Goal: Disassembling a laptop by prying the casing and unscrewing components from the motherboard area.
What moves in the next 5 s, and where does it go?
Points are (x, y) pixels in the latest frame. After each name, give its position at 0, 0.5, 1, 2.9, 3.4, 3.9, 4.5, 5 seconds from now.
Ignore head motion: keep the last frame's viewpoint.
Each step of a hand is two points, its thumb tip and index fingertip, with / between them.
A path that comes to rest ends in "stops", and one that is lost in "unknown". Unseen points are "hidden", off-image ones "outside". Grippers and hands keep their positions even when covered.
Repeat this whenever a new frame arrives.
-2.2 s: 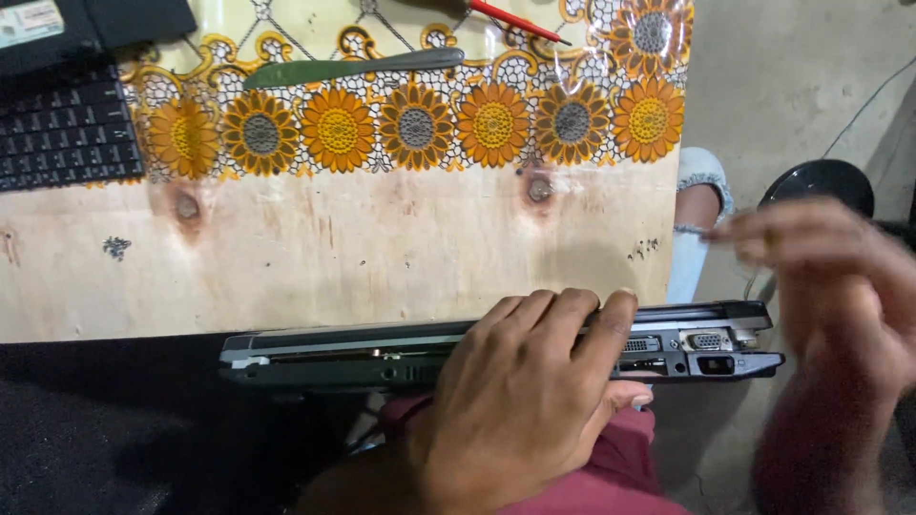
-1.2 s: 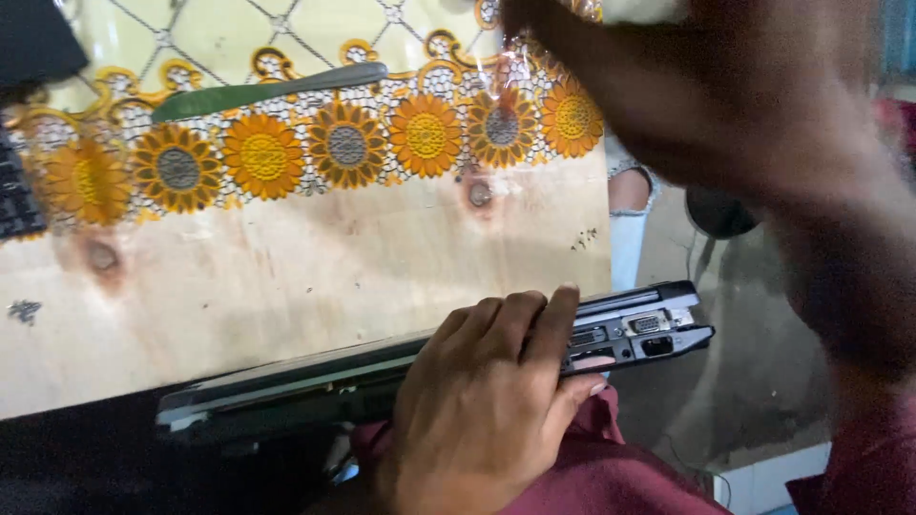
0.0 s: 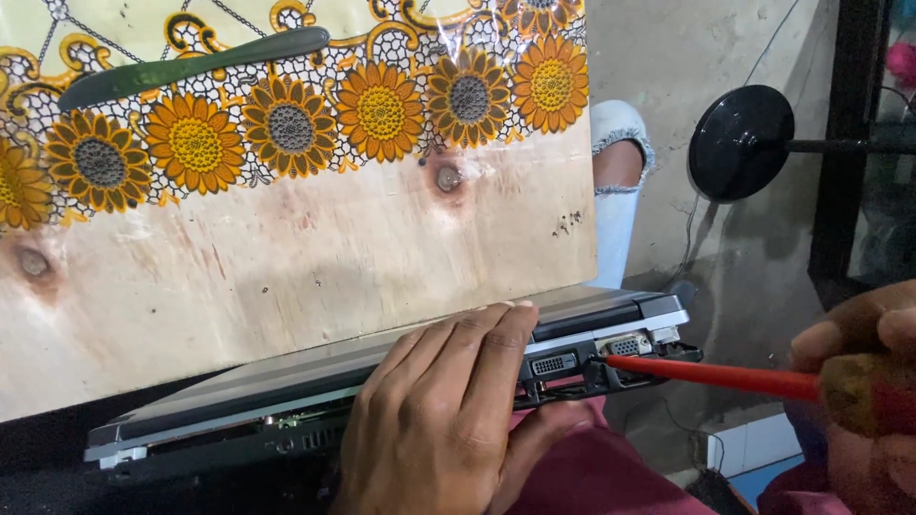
red screwdriver with worn brown grip: (830, 389) (837, 391) (774, 395) hidden hidden (787, 423) (765, 388) (752, 350)
black and silver laptop: (408, 393) (406, 395) (398, 398) (376, 412) stops
left hand: (590, 406)/(523, 312) (590, 411)/(524, 315) (584, 419)/(528, 315) (538, 361)/(575, 340) (543, 359)/(567, 350) (545, 372)/(592, 359) (534, 369)/(585, 353) (544, 362)/(588, 356)
right hand: (847, 334)/(789, 382) (850, 334)/(795, 397) (771, 349)/(759, 416) unknown

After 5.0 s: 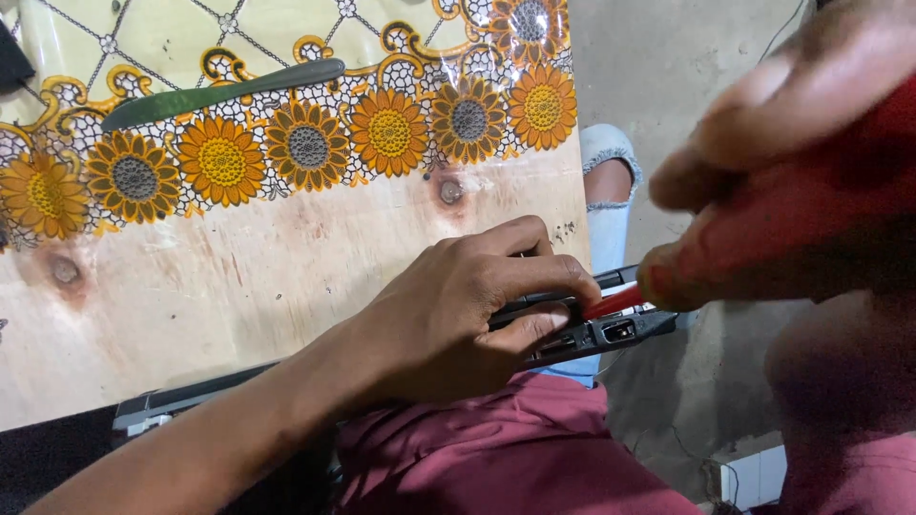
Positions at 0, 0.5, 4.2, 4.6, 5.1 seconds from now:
red screwdriver with worn brown grip: (708, 260) (698, 236) (863, 222) (730, 299) (727, 300)
left hand: (550, 319)/(587, 311) (553, 320)/(586, 311) (564, 299)/(561, 302) (611, 319)/(584, 329) (615, 320)/(594, 316)
right hand: (730, 253)/(720, 184) (671, 322)/(708, 186) (772, 162)/(848, 18) (706, 335)/(623, 229) (695, 327)/(640, 245)

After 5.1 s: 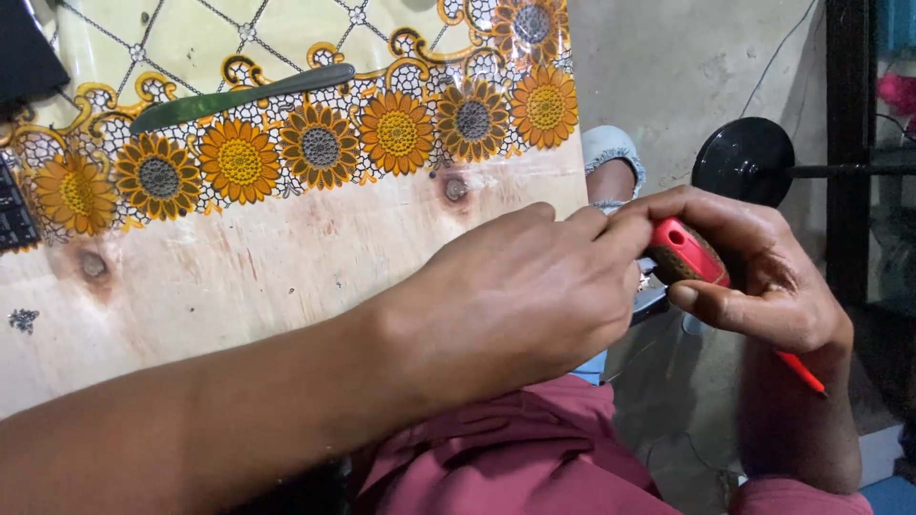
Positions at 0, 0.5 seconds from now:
black and silver laptop: (408, 340) (429, 340)
left hand: (602, 294)/(584, 292) (399, 149)/(394, 143)

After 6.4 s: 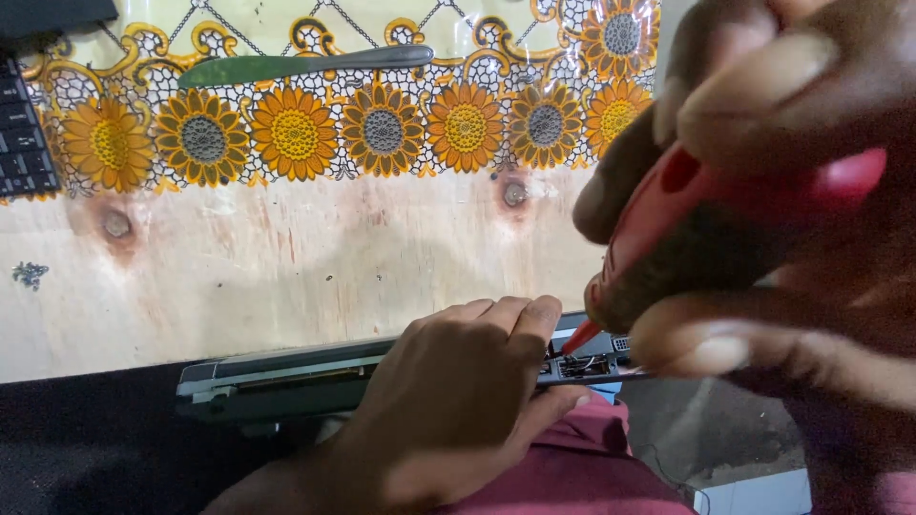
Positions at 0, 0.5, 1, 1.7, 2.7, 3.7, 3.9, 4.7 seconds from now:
red screwdriver with worn brown grip: hidden hidden hidden (654, 295) (682, 237) (634, 252) (737, 205) (712, 228)
black and silver laptop: (465, 372) (468, 369) (458, 371) (440, 367) (446, 367) stops

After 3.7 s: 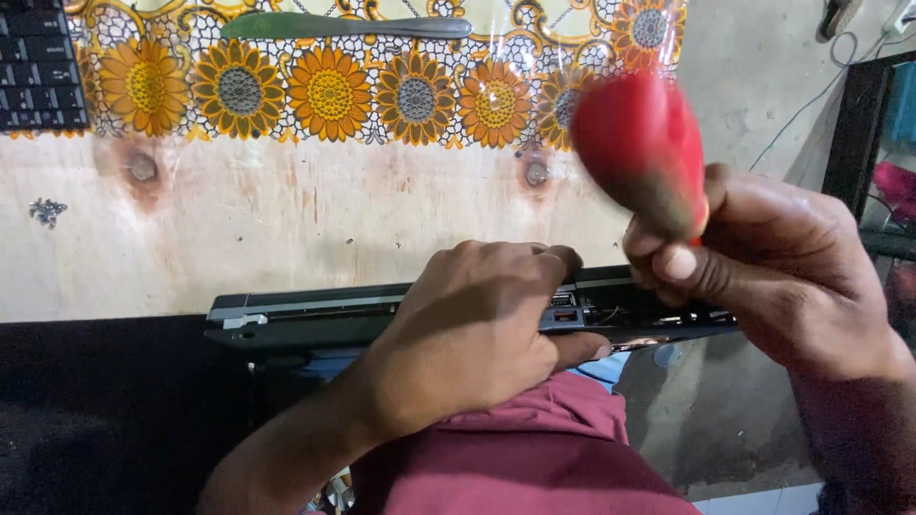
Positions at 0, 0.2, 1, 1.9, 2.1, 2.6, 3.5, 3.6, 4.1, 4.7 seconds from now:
red screwdriver with worn brown grip: (666, 200) (774, 136) (744, 169) (735, 165) (733, 164) (705, 159) (694, 123) (716, 119) (681, 140) (691, 156)
right hand: (672, 263)/(655, 241) (721, 242)/(680, 236) (629, 264)/(637, 233) (626, 257)/(634, 218) (629, 258)/(633, 219) (633, 278)/(617, 216) (618, 271)/(608, 190) (626, 269)/(617, 188) (612, 283)/(596, 212) (610, 281)/(596, 216)

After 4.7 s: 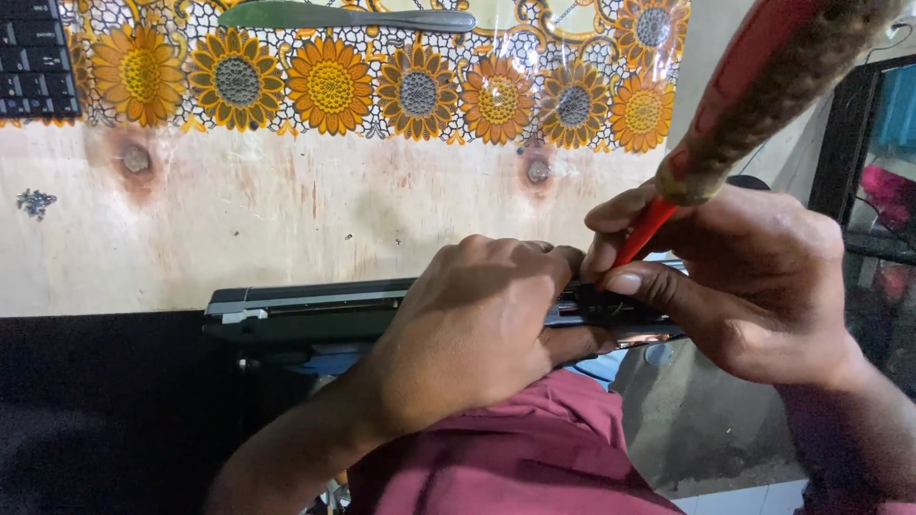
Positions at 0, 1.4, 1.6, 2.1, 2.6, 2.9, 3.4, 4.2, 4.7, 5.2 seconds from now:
red screwdriver with worn brown grip: (706, 157) (684, 194) (691, 198) (716, 216) (771, 133) (624, 242) (565, 245) (566, 250) (481, 60) (468, 49)
black and silver laptop: (479, 312) (479, 314) (482, 311) (480, 312) (481, 313) (483, 316) (488, 330) (479, 336) (492, 329) (490, 325)
left hand: (601, 342)/(552, 302) (602, 346)/(564, 300) (595, 349)/(552, 303) (603, 352)/(564, 302) (596, 348)/(562, 306) (603, 352)/(582, 281) (583, 359)/(558, 254) (570, 348)/(553, 281) (605, 341)/(557, 301) (602, 336)/(556, 300)
right hand: (620, 282)/(608, 216) (646, 300)/(623, 265) (613, 336)/(605, 276) (612, 324)/(603, 277) (682, 257)/(660, 229) (624, 307)/(629, 304) (623, 318)/(641, 305) (618, 315)/(634, 307) (514, 107)/(517, 104) (480, 79)/(500, 84)

